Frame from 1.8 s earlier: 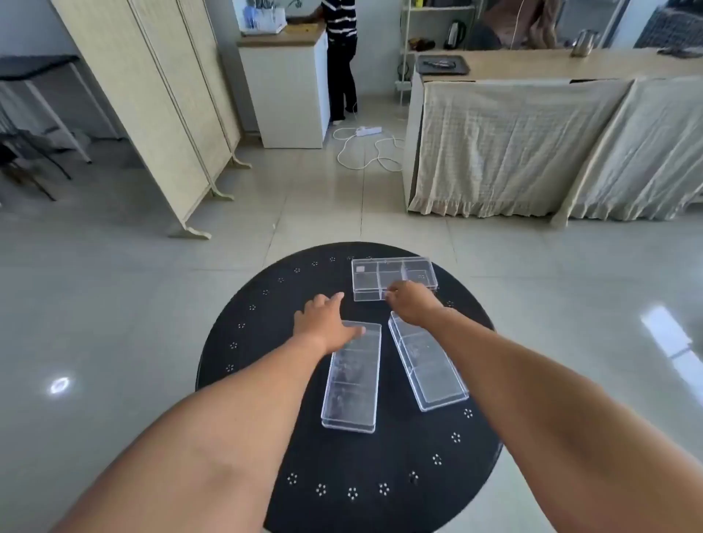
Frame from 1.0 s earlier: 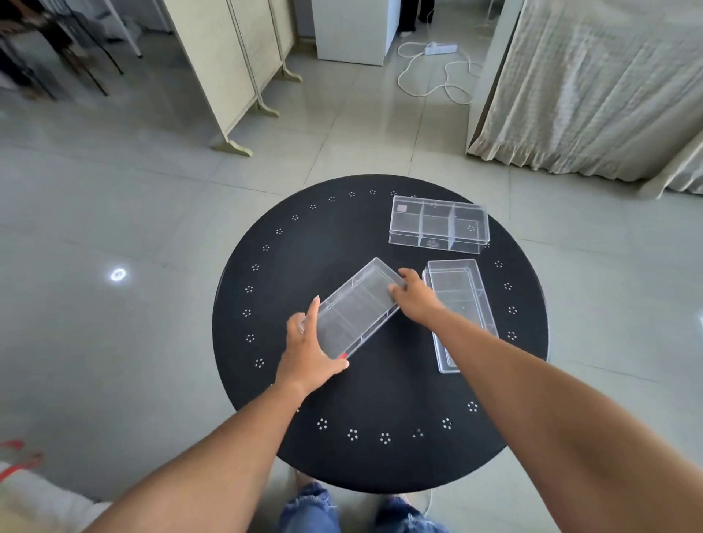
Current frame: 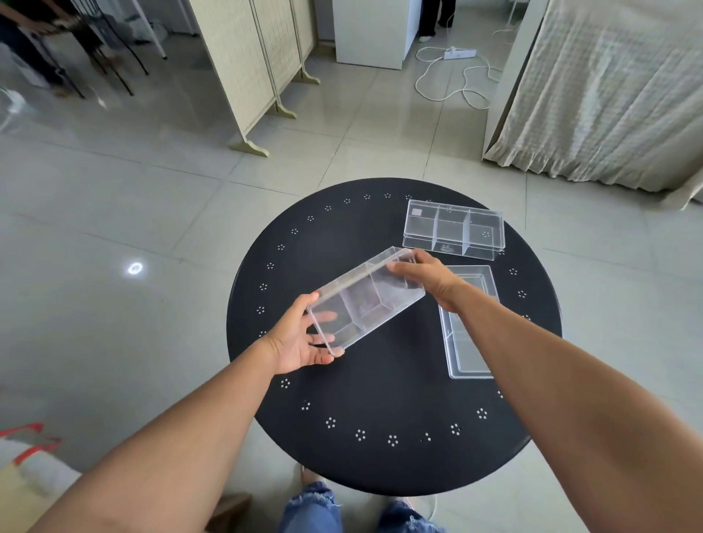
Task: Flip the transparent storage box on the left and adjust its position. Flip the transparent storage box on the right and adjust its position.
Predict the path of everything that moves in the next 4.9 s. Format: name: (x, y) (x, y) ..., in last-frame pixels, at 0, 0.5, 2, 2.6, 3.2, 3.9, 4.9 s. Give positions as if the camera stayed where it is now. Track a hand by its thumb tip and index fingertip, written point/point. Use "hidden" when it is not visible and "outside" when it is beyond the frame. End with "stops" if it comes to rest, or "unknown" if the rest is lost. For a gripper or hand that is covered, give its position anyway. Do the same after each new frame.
transparent storage box: (366, 300) (369, 319) (382, 326) (371, 314) (374, 319) stops
transparent storage box: (470, 322) (470, 322) (470, 322) (470, 322) (477, 321) (484, 316) (508, 309)
left hand: (322, 297)/(339, 321) (322, 318)/(325, 337) (355, 293)/(357, 278) (338, 316)/(329, 304) (426, 280)/(426, 259) (468, 281)/(458, 266) (485, 298)/(459, 288)
right hand: (387, 268)/(394, 263) (383, 283)/(403, 293) (395, 361)/(407, 342) (407, 305)/(423, 303) (473, 319)/(499, 303) (468, 368)/(514, 338) (573, 312)/(558, 337)

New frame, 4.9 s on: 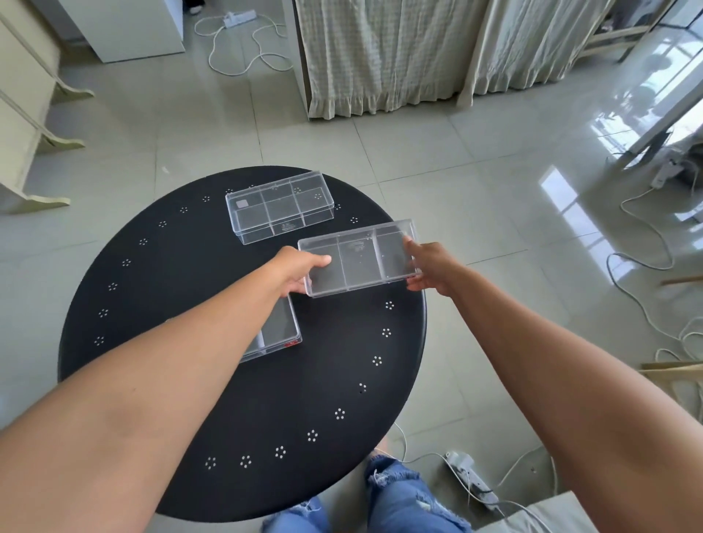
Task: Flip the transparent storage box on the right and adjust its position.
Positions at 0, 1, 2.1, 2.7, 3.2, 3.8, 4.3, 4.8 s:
transparent storage box: (280, 207) (282, 205) (281, 194) (278, 192) (269, 184) (269, 205) (250, 208) (263, 208)
left hand: (332, 261)/(311, 261) (244, 202)/(229, 198) (243, 212)/(226, 189) (246, 217)/(223, 191) (253, 221)/(235, 219) (214, 174)/(225, 200) (212, 195)/(215, 205) (226, 210)/(220, 215)
right hand: (402, 237)/(405, 261) (347, 190)/(353, 204) (326, 151)/(321, 179) (312, 144)/(321, 179) (278, 170)/(285, 186) (263, 175)/(272, 197) (274, 190)/(280, 198) (286, 176)/(297, 188)

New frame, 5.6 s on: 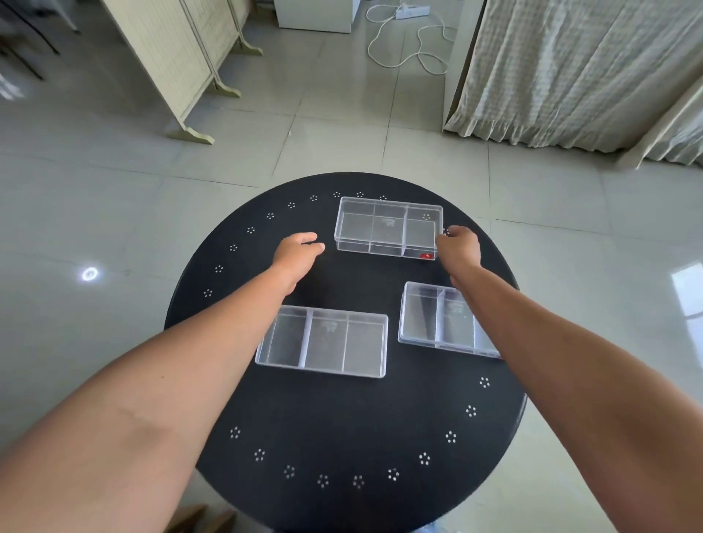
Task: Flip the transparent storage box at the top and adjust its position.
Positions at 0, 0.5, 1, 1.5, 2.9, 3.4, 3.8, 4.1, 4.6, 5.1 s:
transparent storage box: (323, 341) (324, 344) (325, 347) (290, 360) (231, 373) stops
transparent storage box: (453, 319) (453, 319) (453, 319) (453, 319) (453, 319) (460, 318) (449, 313) (406, 303) (341, 292) (299, 288)
left hand: (322, 246)/(317, 236) (272, 322)/(258, 304) (276, 345)/(277, 332) (240, 363)/(244, 348) (289, 312)/(302, 294) (428, 316)/(402, 290) (405, 314)/(402, 291) (360, 306)/(347, 276) (285, 299)/(281, 276) (232, 298)/(226, 273)
right hand: (442, 242)/(434, 236) (402, 302)/(398, 316) (381, 358)/(383, 369) (346, 369)/(338, 362) (404, 326)/(400, 314) (521, 335)/(535, 320) (508, 331)/(503, 321) (462, 321)/(457, 310) (381, 306)/(379, 296) (323, 298)/(327, 288)

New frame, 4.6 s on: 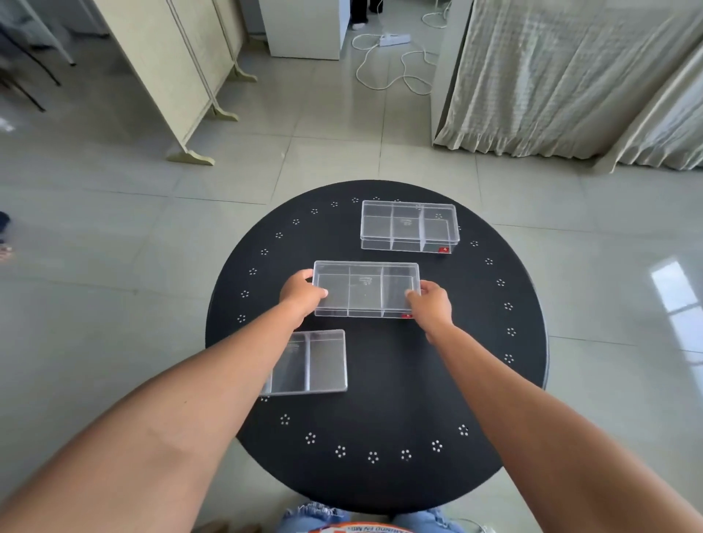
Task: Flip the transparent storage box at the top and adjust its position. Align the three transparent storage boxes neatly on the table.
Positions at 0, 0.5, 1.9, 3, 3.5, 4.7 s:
transparent storage box: (366, 289) (319, 288) (296, 292) (301, 299) stops
transparent storage box: (409, 226) (409, 226) (409, 226) (399, 222) (326, 225) (290, 235)
left hand: (323, 293)/(316, 273) (273, 295)/(263, 274) (248, 277)/(227, 255) (361, 225)/(352, 209) (288, 233)/(279, 218) (252, 244)/(243, 231)
right hand: (412, 293)/(408, 285) (359, 289)/(359, 281) (342, 273)/(354, 268) (440, 226)/(437, 220) (370, 226)/(369, 218) (334, 235)/(339, 227)

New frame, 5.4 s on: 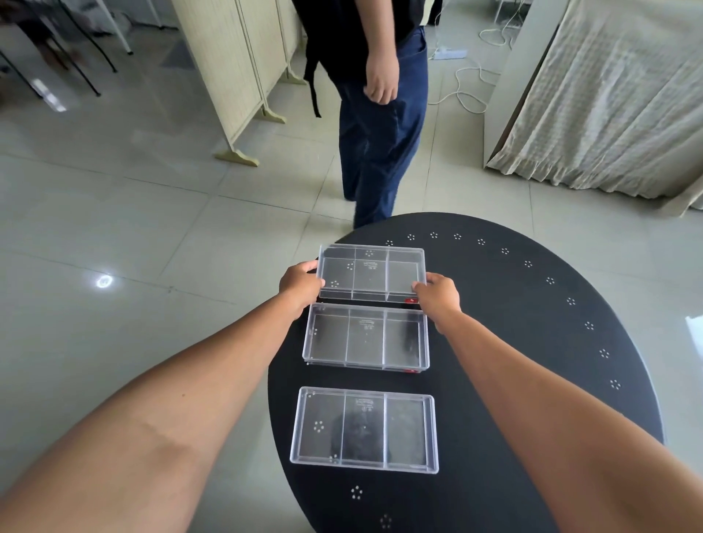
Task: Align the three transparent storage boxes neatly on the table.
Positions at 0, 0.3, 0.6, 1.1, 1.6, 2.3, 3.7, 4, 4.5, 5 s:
transparent storage box: (365, 430) (365, 430) (365, 430) (365, 430) (365, 430) (365, 430) (366, 401) stops
transparent storage box: (366, 337) (366, 337) (366, 337) (367, 332) (369, 323) (369, 323) (369, 330) stops
left hand: (318, 282)/(313, 260) (318, 281)/(315, 259) (320, 281)/(306, 268) (316, 349)/(311, 333) (318, 337)/(313, 319) (318, 338)/(314, 318) (319, 389)/(312, 370) (320, 383)/(315, 365) stops
right hand: (420, 285)/(414, 276) (420, 284)/(415, 276) (417, 283)/(441, 279) (414, 348)/(421, 353) (419, 340)/(421, 347) (419, 338)/(428, 342) (408, 384)/(417, 389) (410, 378)/(418, 384) stops

